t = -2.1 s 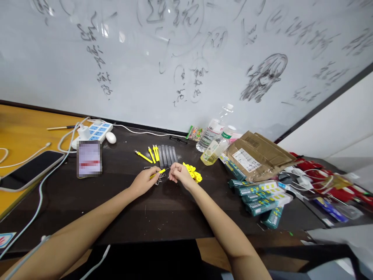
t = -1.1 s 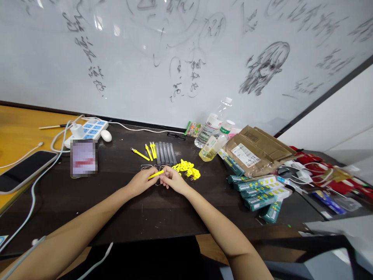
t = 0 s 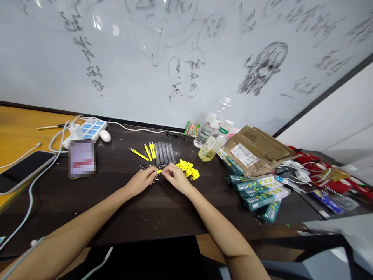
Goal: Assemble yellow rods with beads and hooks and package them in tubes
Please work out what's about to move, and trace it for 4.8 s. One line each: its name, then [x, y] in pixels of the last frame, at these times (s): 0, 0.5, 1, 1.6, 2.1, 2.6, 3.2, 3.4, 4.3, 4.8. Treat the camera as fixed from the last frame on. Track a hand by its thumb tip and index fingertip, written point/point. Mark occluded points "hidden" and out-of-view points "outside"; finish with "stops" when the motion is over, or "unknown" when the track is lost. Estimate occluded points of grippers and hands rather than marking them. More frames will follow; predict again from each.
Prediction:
left hand: [156, 173]/[158, 176] [157, 173]/[157, 179] [156, 175]/[159, 177] [158, 175]/[157, 180] [157, 176]/[155, 183] [156, 179]/[155, 184] [156, 178]/[155, 184] [157, 176]/[156, 183] [154, 179]/[155, 185] [154, 180]/[154, 186]
right hand: [163, 173]/[163, 175] [163, 173]/[163, 176] [163, 174]/[163, 177] [162, 176]/[163, 177] [161, 177]/[164, 179] [160, 178]/[163, 179] stops

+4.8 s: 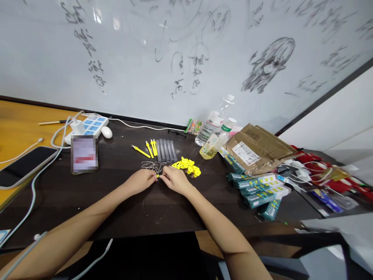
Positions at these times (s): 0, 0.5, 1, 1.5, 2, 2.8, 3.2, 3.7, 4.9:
yellow rod: [157, 177] [158, 172] [156, 173] [157, 172] [159, 174] [163, 180] [161, 174] [156, 179] [156, 169]
left hand: [156, 177]/[156, 183] [158, 172]/[158, 172] [162, 173]/[159, 175] [165, 177]/[156, 178] [165, 181]/[158, 178] [169, 181]/[165, 188] [160, 174]/[161, 180] [158, 169]/[157, 165] [156, 161]/[159, 157]
right hand: [161, 177]/[164, 178] [162, 172]/[165, 175] [164, 172]/[165, 176] [163, 176]/[163, 178] [166, 170]/[164, 168] [167, 163]/[172, 172] [167, 167]/[171, 169] [162, 178]/[165, 179] [159, 174]/[156, 179]

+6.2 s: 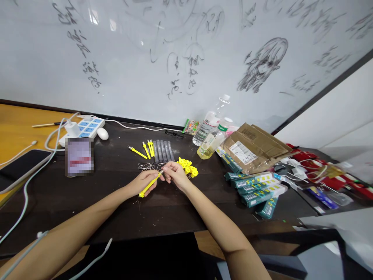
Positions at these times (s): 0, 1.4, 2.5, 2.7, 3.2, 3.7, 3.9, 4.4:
yellow rod: [150, 184] [145, 184] [144, 183] [144, 183] [147, 176] stops
left hand: [160, 173]/[162, 179] [157, 168]/[158, 171] [158, 171]/[155, 170] [158, 171]/[155, 171] [155, 173]/[155, 173] stops
right hand: [164, 168]/[163, 170] [178, 167]/[176, 166] [161, 173]/[164, 171] [161, 174]/[160, 171] stops

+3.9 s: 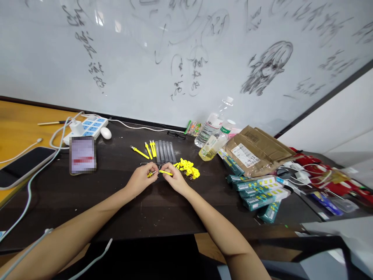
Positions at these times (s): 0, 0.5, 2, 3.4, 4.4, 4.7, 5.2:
thin wire hook loop: hidden hidden [130, 199] [128, 210] stops

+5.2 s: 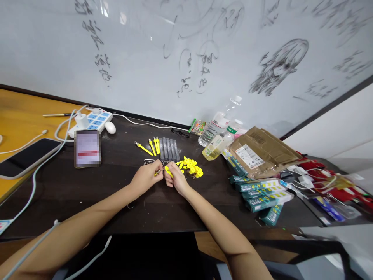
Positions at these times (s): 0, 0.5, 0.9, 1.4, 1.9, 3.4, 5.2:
yellow rod: [154, 176] [146, 190] stops
thin wire hook loop: [131, 206] [132, 204] [132, 204] [133, 205] [132, 203] [142, 205] [136, 204]

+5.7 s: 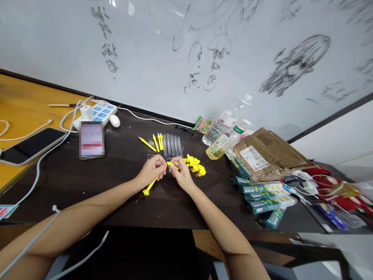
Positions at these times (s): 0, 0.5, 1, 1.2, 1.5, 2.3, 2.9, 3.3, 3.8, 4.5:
yellow rod: [152, 184] [153, 182] [152, 182] [152, 182] [153, 183] [152, 183] [153, 183] [153, 183] [158, 172] [154, 183]

